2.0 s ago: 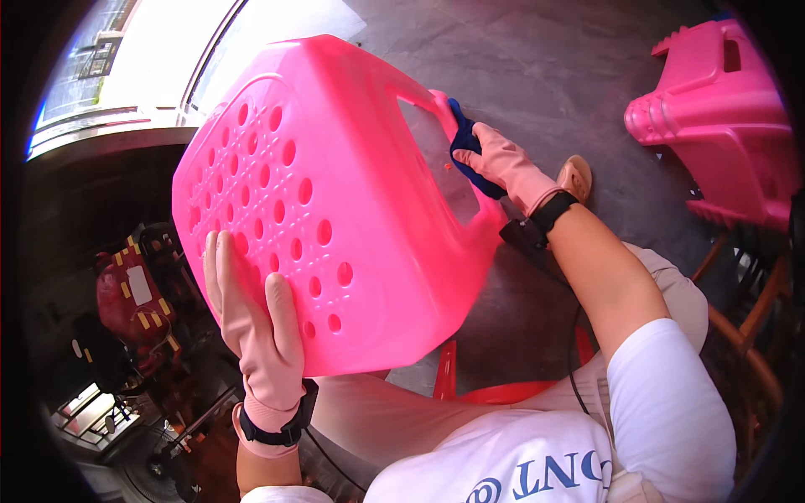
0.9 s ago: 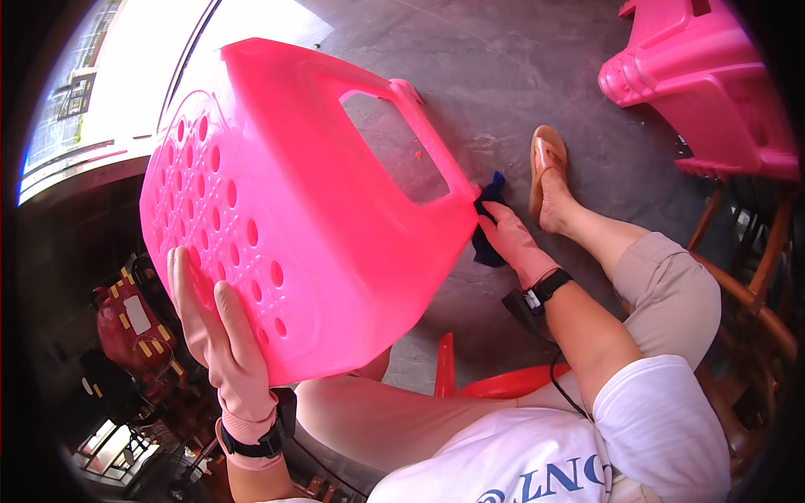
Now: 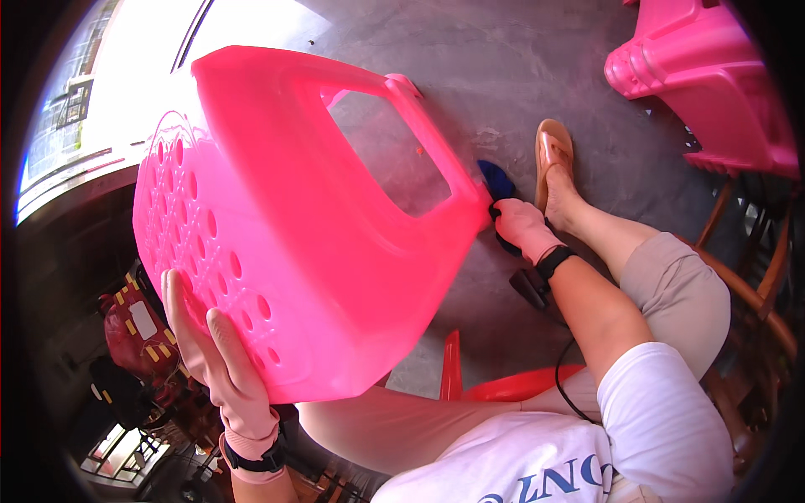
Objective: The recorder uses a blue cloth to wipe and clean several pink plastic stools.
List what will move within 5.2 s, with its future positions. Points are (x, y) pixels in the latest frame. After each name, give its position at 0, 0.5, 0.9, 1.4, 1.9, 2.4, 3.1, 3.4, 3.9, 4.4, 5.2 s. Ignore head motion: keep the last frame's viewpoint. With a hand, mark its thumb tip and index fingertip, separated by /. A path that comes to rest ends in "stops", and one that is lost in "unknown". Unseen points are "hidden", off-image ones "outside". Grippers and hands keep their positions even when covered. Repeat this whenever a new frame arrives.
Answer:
pink plastic stool: (299, 220) (301, 219) (287, 216) (257, 225) (269, 214) (292, 222) (242, 248) (217, 250) (231, 251) (265, 228) (300, 220)
blue cloth: (499, 195) (491, 215) (481, 255) (470, 167) (477, 224) (470, 308) (275, 109) (238, 197) (272, 178) (438, 97) (436, 98)
left hand: (204, 315)/(176, 271) (206, 315)/(176, 273) (210, 313)/(174, 272) (246, 288)/(193, 265) (230, 313)/(217, 308) (224, 267)/(181, 253) (275, 258)/(221, 224) (284, 259)/(220, 227) (277, 269)/(222, 233) (267, 277)/(213, 243) (247, 306)/(201, 261)
right hand: (495, 216)/(496, 202) (475, 233)/(483, 218) (475, 234)/(478, 227) (459, 123)/(441, 128) (414, 188)/(419, 185) (431, 289)/(448, 254) (240, 101)/(229, 25) (278, 262)/(221, 206) (291, 237)/(242, 156) (422, 28)/(424, 15) (425, 83)/(443, 40)

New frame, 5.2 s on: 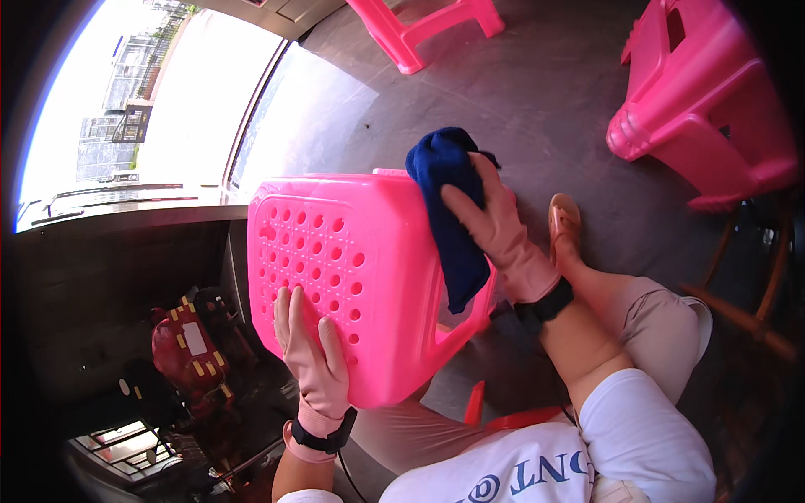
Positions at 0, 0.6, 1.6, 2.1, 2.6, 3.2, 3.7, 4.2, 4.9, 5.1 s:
pink plastic stool: (365, 274) hidden (370, 283) (363, 282) (336, 288) (348, 286) (353, 278) (348, 297) (369, 296) (365, 287)
blue cloth: (450, 201) (485, 217) (457, 279) (453, 312) (421, 280) (397, 233) (383, 207) (302, 296) (279, 263) (319, 296)
right hand: (441, 195)/(456, 157) (465, 200)/(474, 160) (449, 251)/(470, 230) (440, 304)/(462, 275) (400, 321)/(404, 288) (344, 223)/(333, 147) (359, 215)/(317, 138) (284, 293)/(246, 271) (274, 278)/(239, 245) (337, 308)/(279, 271)

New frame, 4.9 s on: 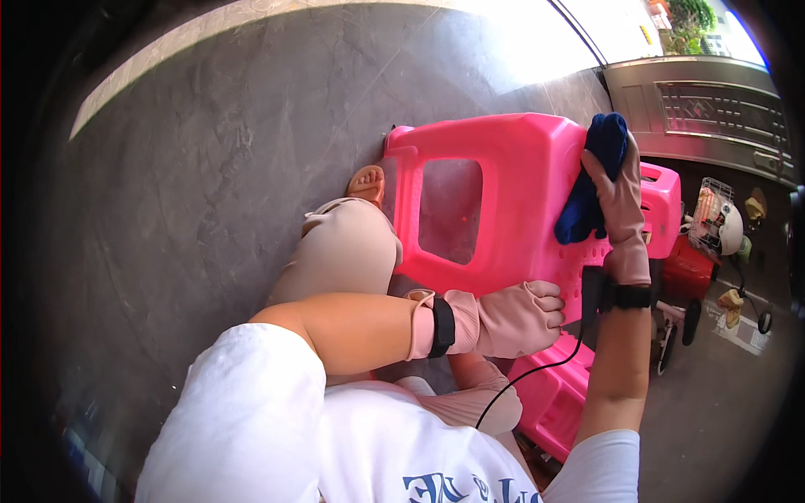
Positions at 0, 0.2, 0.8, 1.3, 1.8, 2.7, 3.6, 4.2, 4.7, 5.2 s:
pink plastic stool: (503, 211) (514, 211) (516, 219) (517, 218) (519, 218) (537, 222) (566, 233) (566, 233) (553, 232) (554, 227)
blue cloth: (594, 176) (587, 243) (445, 165) (415, 209) (389, 165) (400, 251) (579, 275) (572, 270) (598, 261) (565, 324)
left hand: (536, 339)/(545, 329) (528, 350)/(543, 340) (469, 105)/(467, 109) (424, 203)/(399, 183) (432, 200)/(437, 190) (436, 212)/(435, 208) (611, 258)/(594, 244) (575, 244)/(574, 185) (547, 247)/(564, 202) (558, 206)/(591, 175)
right hand: (581, 156)/(614, 126) (567, 247)/(610, 209) (580, 205)/(605, 170) unknown

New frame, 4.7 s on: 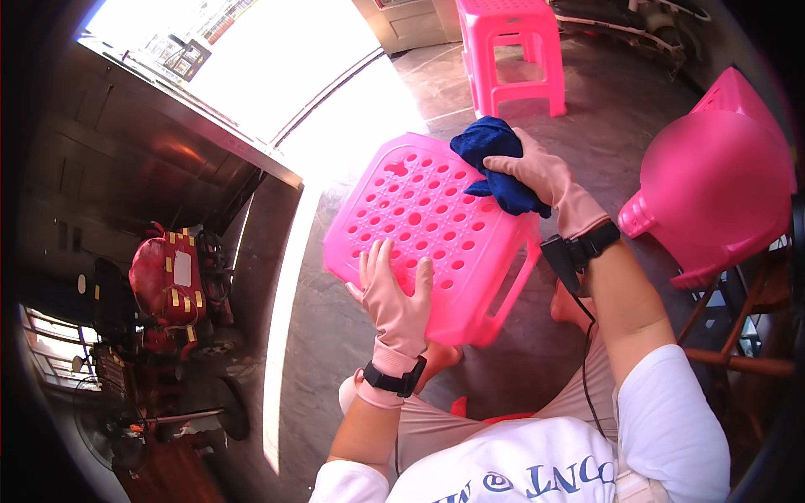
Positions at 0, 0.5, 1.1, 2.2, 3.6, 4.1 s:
pink plastic stool: (430, 236) (436, 226) (426, 222) (447, 219) stops
blue cloth: (496, 163) (523, 248) (507, 237) (469, 272) (514, 164) (515, 167)
left hand: (424, 261)/(386, 241) (400, 236)/(379, 197) (391, 235)/(371, 208) (372, 235)/(365, 217) (389, 244)/(370, 215) (387, 240)/(370, 212)
right hand: (486, 160)/(500, 132) (513, 259)/(547, 206) (504, 267)/(518, 198) (477, 320)/(455, 277) (505, 164)/(518, 152) (505, 168)/(519, 156)

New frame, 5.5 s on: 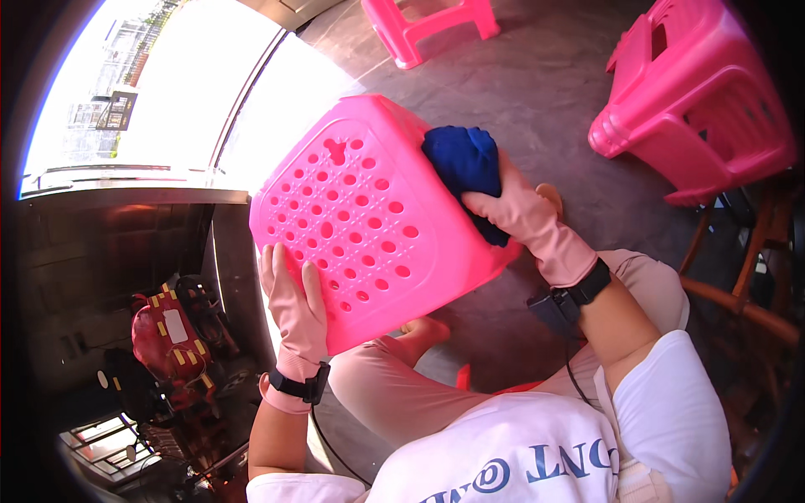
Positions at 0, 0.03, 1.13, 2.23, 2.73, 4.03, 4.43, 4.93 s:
pink plastic stool: (376, 219) (376, 219) hidden (369, 221) (367, 217) (364, 242) (365, 250) (366, 261)
blue cloth: (465, 170) (459, 160) (468, 183) (503, 239) (490, 209) (463, 276) (465, 285) (468, 288)
right hand: (462, 203)/(470, 143) (456, 191)/(467, 134) (462, 212)/(471, 144) (496, 233)/(513, 211) (512, 199)/(489, 193) (440, 265)/(460, 249) (440, 262)/(458, 238) (443, 262)/(464, 245)

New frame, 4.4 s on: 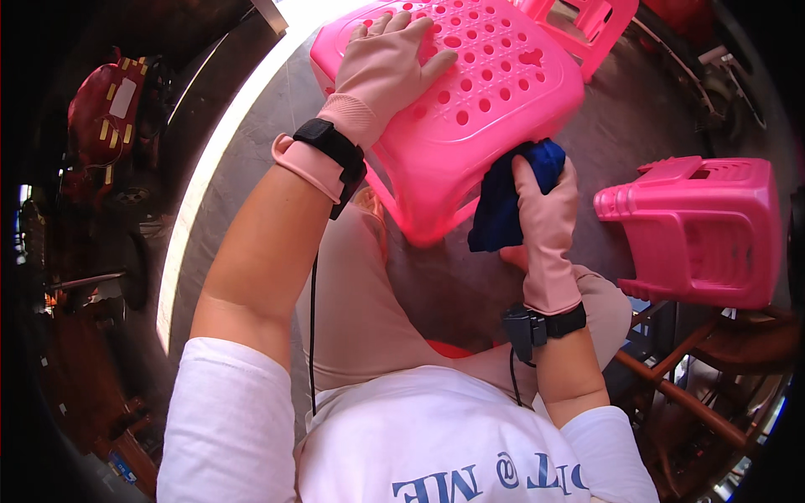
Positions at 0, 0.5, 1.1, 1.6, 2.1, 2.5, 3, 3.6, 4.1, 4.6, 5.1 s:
blue cloth: (511, 195) (510, 200) (491, 210) (549, 170) (556, 171) (552, 175) (557, 168) (549, 173) (570, 136) (561, 132) (525, 70)
right hand: (515, 158)/(533, 156) (516, 159)/(536, 164) (496, 181)/(520, 177) (556, 134)/(566, 134) (573, 131)/(569, 135) (573, 137)/(568, 141) (569, 132)/(565, 138) (561, 134)/(564, 134) (575, 103)/(592, 103) (555, 99)/(581, 90) (505, 52)/(533, 30)

